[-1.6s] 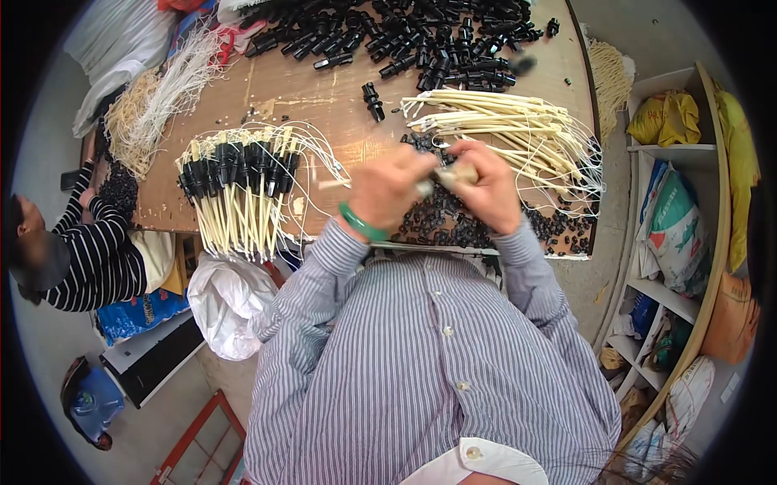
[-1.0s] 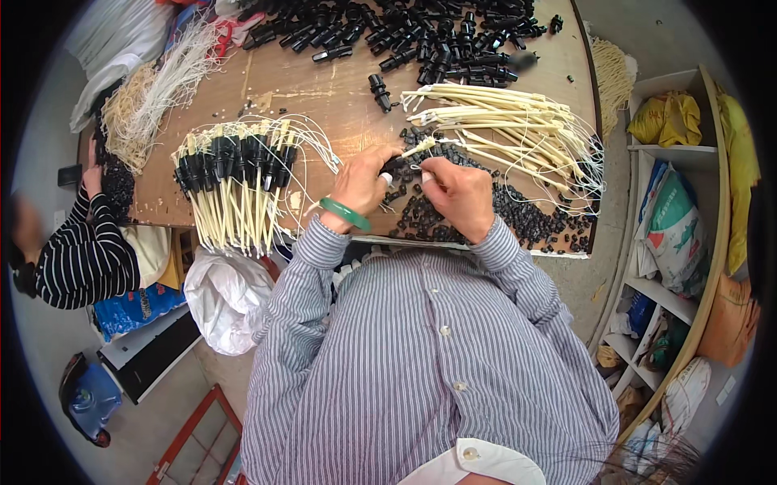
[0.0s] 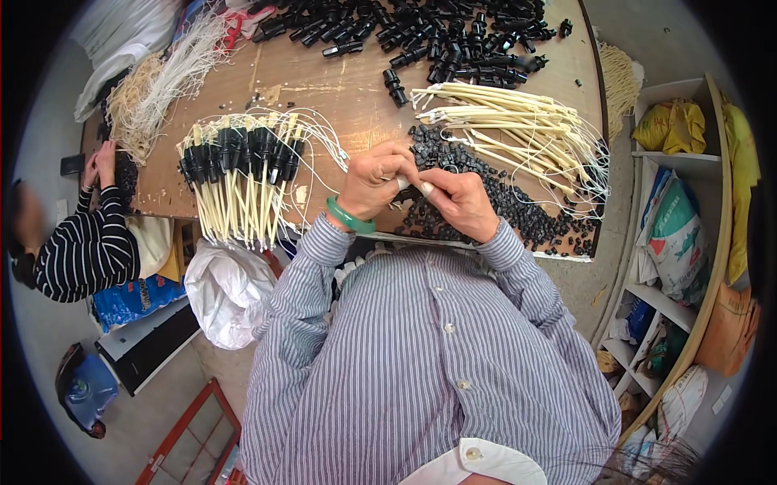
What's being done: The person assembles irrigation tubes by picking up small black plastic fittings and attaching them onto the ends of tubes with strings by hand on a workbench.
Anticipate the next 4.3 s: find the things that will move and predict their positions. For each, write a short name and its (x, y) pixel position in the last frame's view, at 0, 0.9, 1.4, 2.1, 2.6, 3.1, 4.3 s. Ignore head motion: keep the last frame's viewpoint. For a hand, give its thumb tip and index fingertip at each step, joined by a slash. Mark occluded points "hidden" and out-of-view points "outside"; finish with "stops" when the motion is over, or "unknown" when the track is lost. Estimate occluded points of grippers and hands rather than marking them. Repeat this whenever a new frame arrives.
black plastic sleeve fitting: (417, 193) (430, 210) (424, 188) (416, 172) (424, 188) (423, 173) (418, 161)
cream tube with string: (382, 194) (402, 216) (398, 194) (396, 179) (394, 193) (394, 176) (386, 167)
small black plastic cap: hidden hidden hidden hidden hidden (373, 139) (423, 152)
left hand: (413, 182)/(414, 180) (333, 189)/(338, 173) (373, 162)/(372, 148) (405, 162)/(410, 148) (354, 153)/(360, 137) (385, 146)/(389, 138) (422, 155)/(423, 141)
right hand: (421, 188)/(416, 177) (442, 197)/(440, 197) (438, 179)/(436, 181) (436, 171)/(434, 167) (437, 175)/(434, 178) (435, 164)/(434, 170) (433, 160)/(426, 158)

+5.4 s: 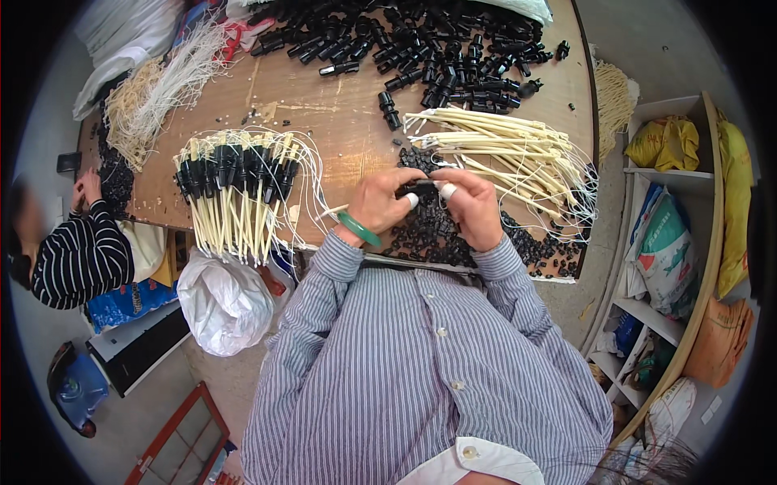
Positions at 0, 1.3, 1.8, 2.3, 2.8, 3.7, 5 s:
black plastic sleeve fitting: (388, 110) (386, 111) (383, 121) (371, 141) (414, 181) (394, 183) hidden
cream tube with string: hidden hidden (483, 125) (449, 121) (429, 188) (368, 192) (391, 197)
left hand: (411, 200)/(421, 175) (383, 122)/(393, 105) (381, 137)/(388, 124) (369, 150)/(375, 129) (411, 176)/(419, 168) (383, 193)/(398, 168) (416, 185)/(425, 169)
right hand: (443, 188)/(434, 174) (424, 199)/(425, 183) (509, 133)/(508, 125) (486, 145)/(494, 146) (449, 199)/(456, 194) (429, 191)/(429, 185) (433, 185)/(430, 182)

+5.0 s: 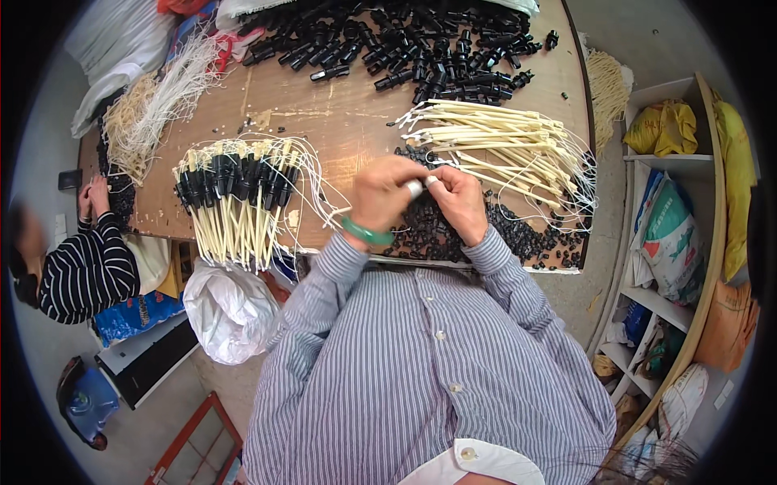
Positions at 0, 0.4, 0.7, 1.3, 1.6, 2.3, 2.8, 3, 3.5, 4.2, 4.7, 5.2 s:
black plastic sleeve fitting: hidden (410, 181) (406, 186) (399, 193) (418, 194) (338, 178) hidden hidden hidden hidden hidden hidden
black plastic sleeve fitting: (330, 73) (330, 73) (330, 73) (330, 73) (330, 73) (330, 73) (330, 73) (329, 83) (374, 155) (346, 166) (375, 174) (388, 176)
cream tube with string: (388, 196) (387, 188) (383, 189) (380, 197) (387, 199) (316, 191) hidden hidden hidden hidden hidden hidden
cream tube with string: hidden hidden hidden hidden hidden hidden hidden hidden (480, 141) (335, 178) (362, 191) (372, 193)
left hand: (412, 183)/(420, 166) (406, 187)/(417, 171) (406, 187)/(407, 174) (390, 183)/(386, 179) (409, 198)/(420, 175) (333, 180)/(334, 169) (341, 116)/(337, 85) (340, 93)/(341, 76) (370, 164)/(385, 141) (365, 173)/(361, 158) (397, 186)/(396, 170) (405, 187)/(404, 174)
right hand: (430, 183)/(426, 180) (425, 182)/(425, 176) (419, 186)/(420, 179) (419, 195)/(416, 185) (445, 180)/(435, 171) (403, 179)/(401, 158) (414, 201)/(414, 182) (471, 178)/(474, 170) (496, 150)/(496, 144) (501, 170)/(499, 175) (415, 201)/(419, 188) (421, 198)/(414, 184)

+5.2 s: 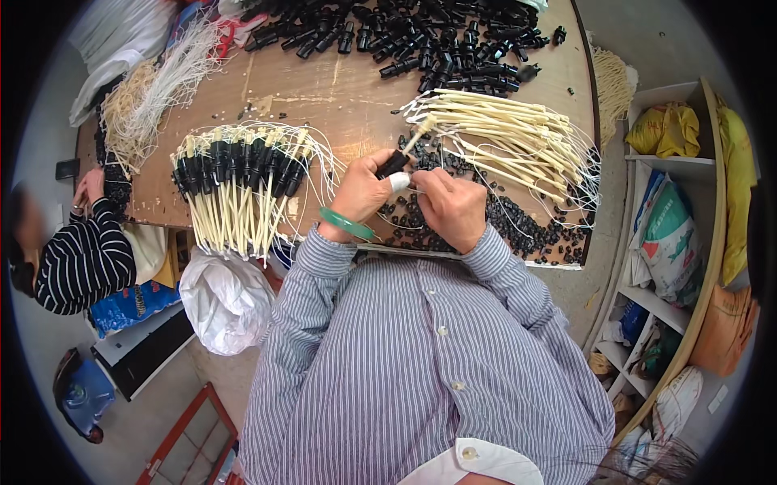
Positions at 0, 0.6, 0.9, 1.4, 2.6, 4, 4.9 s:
black plastic sleeve fitting: (391, 165) (394, 178) (403, 185) (398, 190) (402, 188) (399, 186) (267, 156)
cream tube with string: (374, 182) (374, 187) (378, 192) (375, 191) (376, 191) (378, 195) (261, 179)
left hand: (408, 177)/(407, 163) (378, 190)/(397, 165) (388, 194)/(407, 168) (400, 190)/(399, 173) (389, 182)/(394, 162) (400, 197)/(409, 175) (280, 153)/(260, 125)
right hand: (424, 188)/(417, 174) (422, 185)/(421, 177) (418, 188)/(416, 180) (413, 187)/(413, 179) (420, 185)/(417, 182) (431, 195)/(419, 180) (397, 213)/(395, 193)

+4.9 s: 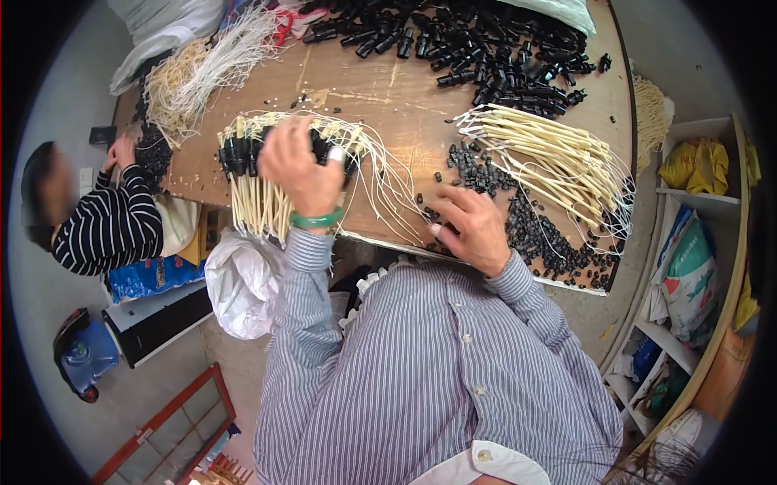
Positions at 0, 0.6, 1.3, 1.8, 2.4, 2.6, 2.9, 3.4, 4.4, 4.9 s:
black plastic sleeve fitting: (455, 79) (434, 100) (417, 153) (459, 182) (407, 159) (423, 166) (419, 167) (425, 166) (452, 192) (458, 199)
cream tube with string: hidden (537, 192) (649, 224) (508, 219) (392, 176) (403, 181) (399, 181) (406, 182) (420, 196) (413, 210)
left hand: (332, 147)/(316, 116) (429, 117)/(427, 108) (415, 161)/(427, 141) (445, 180)/(461, 175) (421, 172)/(421, 158) (427, 174)/(424, 162) (423, 175)/(424, 160) (437, 177)/(439, 166) (433, 201)/(454, 180) (440, 207)/(447, 203)
right hand: (440, 219)/(441, 200) (538, 188)/(543, 185) (652, 207)/(654, 195) (485, 209)/(485, 195) (578, 211)/(565, 209) (510, 185)/(514, 168) (530, 173)/(516, 176) (466, 202)/(478, 195) (469, 200)/(468, 192) (457, 211)/(455, 201)

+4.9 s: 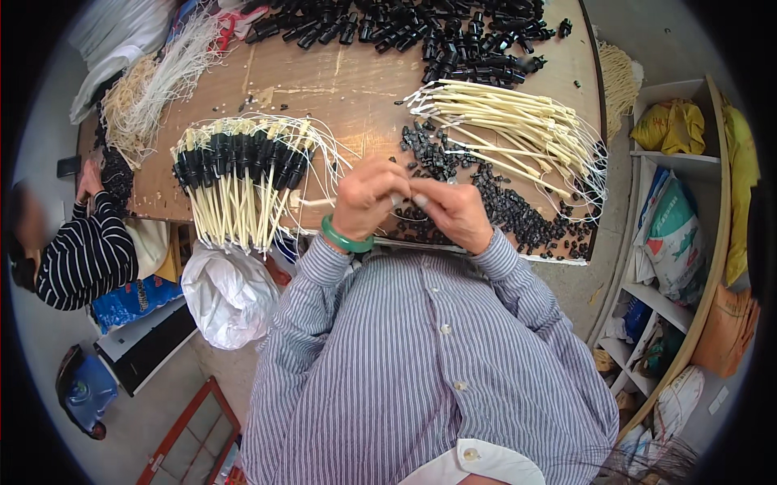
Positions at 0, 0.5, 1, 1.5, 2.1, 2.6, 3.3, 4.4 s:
black plastic sleeve fitting: (415, 181) (421, 187) (422, 184) (413, 176) (425, 180) (408, 176) (246, 157) hidden
cream tube with string: (370, 199) (395, 189) (396, 186) (381, 181) (396, 188) (365, 190) (239, 184) hidden
small black plastic cap: hidden hidden (376, 144) (420, 158) (442, 169) hidden hidden hidden
left hand: (399, 192)/(405, 187) (380, 153)/(385, 140) (386, 151)/(392, 138) (415, 167)/(417, 147) (419, 190)/(432, 162) (400, 176)/(410, 159) (247, 162)/(241, 145) (367, 91)/(392, 77)
right hand: (417, 194)/(414, 184) (439, 180)/(435, 178) (438, 174)/(435, 174) (427, 169)/(424, 166) (454, 173)/(440, 163) (419, 180)/(428, 159) (421, 195)/(403, 188) (505, 164)/(508, 161)

